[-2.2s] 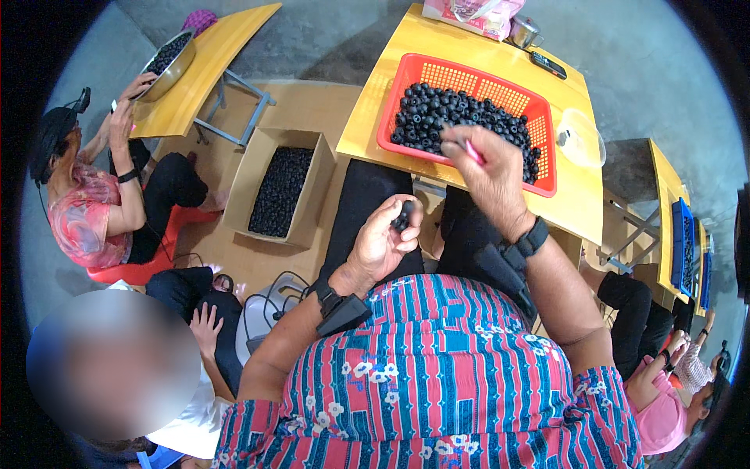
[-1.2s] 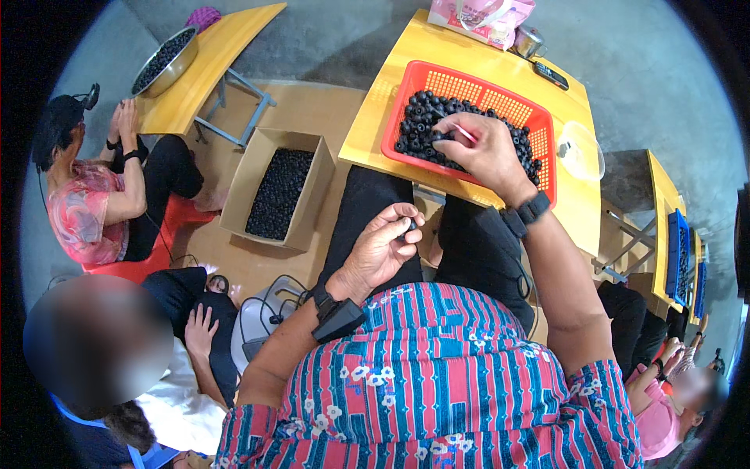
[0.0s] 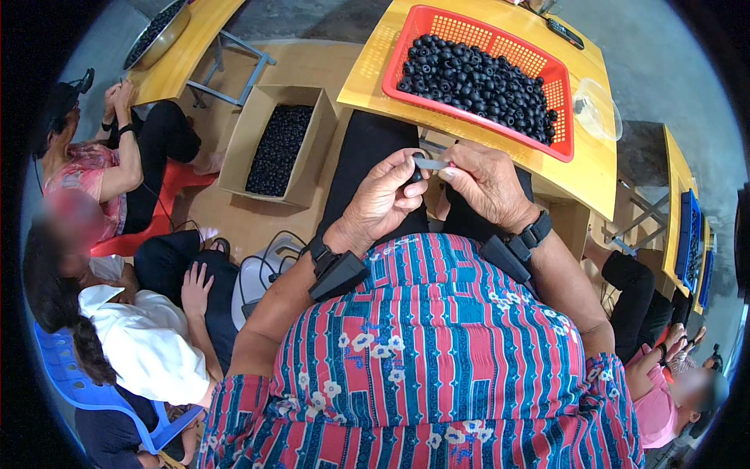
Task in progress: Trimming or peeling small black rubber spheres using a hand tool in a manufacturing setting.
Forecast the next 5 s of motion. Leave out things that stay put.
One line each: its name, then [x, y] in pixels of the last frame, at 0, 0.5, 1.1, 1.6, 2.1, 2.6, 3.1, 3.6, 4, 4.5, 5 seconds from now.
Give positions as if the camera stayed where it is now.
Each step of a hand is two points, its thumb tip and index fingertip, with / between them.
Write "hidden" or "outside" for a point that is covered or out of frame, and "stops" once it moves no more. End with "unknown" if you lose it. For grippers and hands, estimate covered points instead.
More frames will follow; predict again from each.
pink-handled trimming knife: [443, 165] [443, 169] [430, 159] [446, 157] [433, 171] [474, 90] [461, 75] [472, 137] [461, 152] [454, 153] [440, 165]
black rubber sphere: hidden hidden hidden hidden hidden hidden hidden [443, 146] [429, 159] [424, 161] [421, 158]
right hand: [443, 177]/[446, 169] [442, 181]/[448, 170] [440, 165]/[441, 167] [431, 166]/[427, 144] [433, 173]/[426, 155] [466, 96]/[469, 81] [475, 89]/[467, 77] [447, 155]/[444, 145] [431, 167]/[435, 157] [425, 173]/[426, 162] [441, 171]/[440, 156]

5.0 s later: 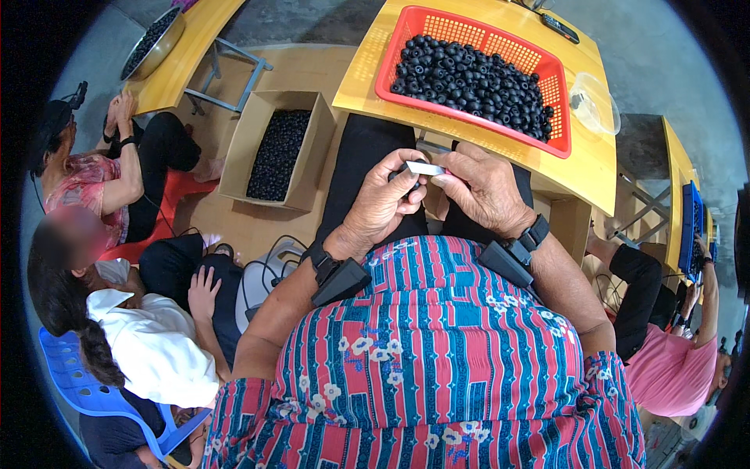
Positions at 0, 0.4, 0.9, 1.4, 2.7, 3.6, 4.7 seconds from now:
pink-handled trimming knife: [438, 171] [438, 160] [437, 148] [445, 167] [500, 96] [472, 90] [450, 160]
handful of black rubber spheres: [410, 186] [411, 186] [398, 170] [402, 175] hidden hidden hidden
black rubber sphere: hidden hidden hidden hidden hidden [445, 103] [423, 168]
left hand: [415, 170]/[420, 162] [414, 171]/[421, 159] [415, 166]/[420, 160] [417, 169]/[424, 163] [270, 127]/[281, 126] [401, 162]/[416, 148] [416, 165]/[429, 158]

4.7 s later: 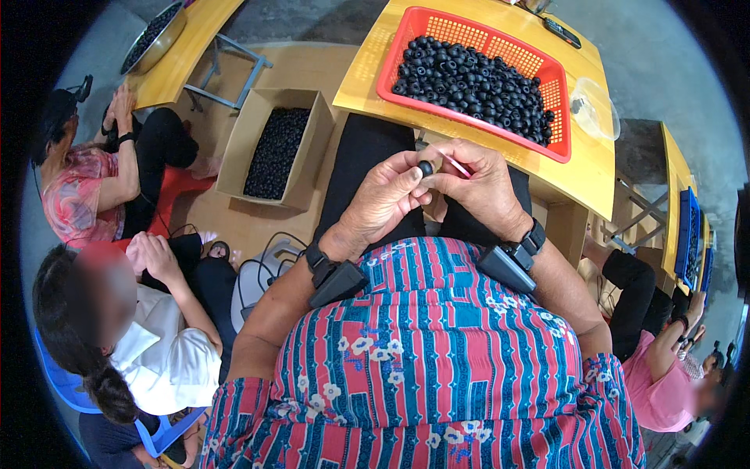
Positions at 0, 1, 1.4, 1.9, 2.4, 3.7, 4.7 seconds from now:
pink-handled trimming knife: [451, 162] [444, 176] [446, 175] [446, 154] [434, 162] [472, 85] [496, 86]
black rubber sphere: [424, 169] [421, 164] [423, 164] [422, 167] [417, 166] [412, 161] [413, 186]
left hand: [417, 167]/[430, 160] [411, 168]/[425, 160] [414, 168]/[429, 161] [414, 164]/[426, 167] [409, 159]/[424, 152] [402, 162]/[417, 158] [418, 164]/[428, 169]
right hand: [430, 181]/[425, 161] [440, 188]/[443, 174] [444, 188]/[446, 176] [453, 166]/[447, 158] [426, 173]/[420, 150] [471, 105]/[484, 93] [485, 98]/[479, 86]

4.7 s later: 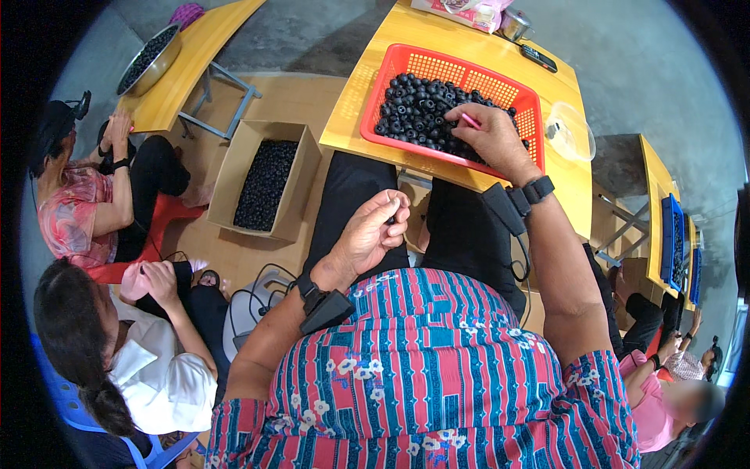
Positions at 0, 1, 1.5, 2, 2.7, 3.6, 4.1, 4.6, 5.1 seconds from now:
pink-handled trimming knife: [466, 120] [416, 194] [424, 192] [417, 211] [418, 197] [421, 208] [423, 209] [417, 208] [417, 207]
black rubber sphere: [452, 124] [401, 204] [400, 202] [400, 203] [403, 206] [399, 201] [395, 195] [399, 200] [399, 201]
right hand: [456, 132]/[450, 120] [413, 210]/[402, 194] [413, 207]/[410, 186] [416, 220]/[420, 207] [424, 213]/[424, 202] [414, 213]/[405, 196] [411, 222]/[413, 202] [412, 217]/[415, 199] [413, 217]/[419, 207]

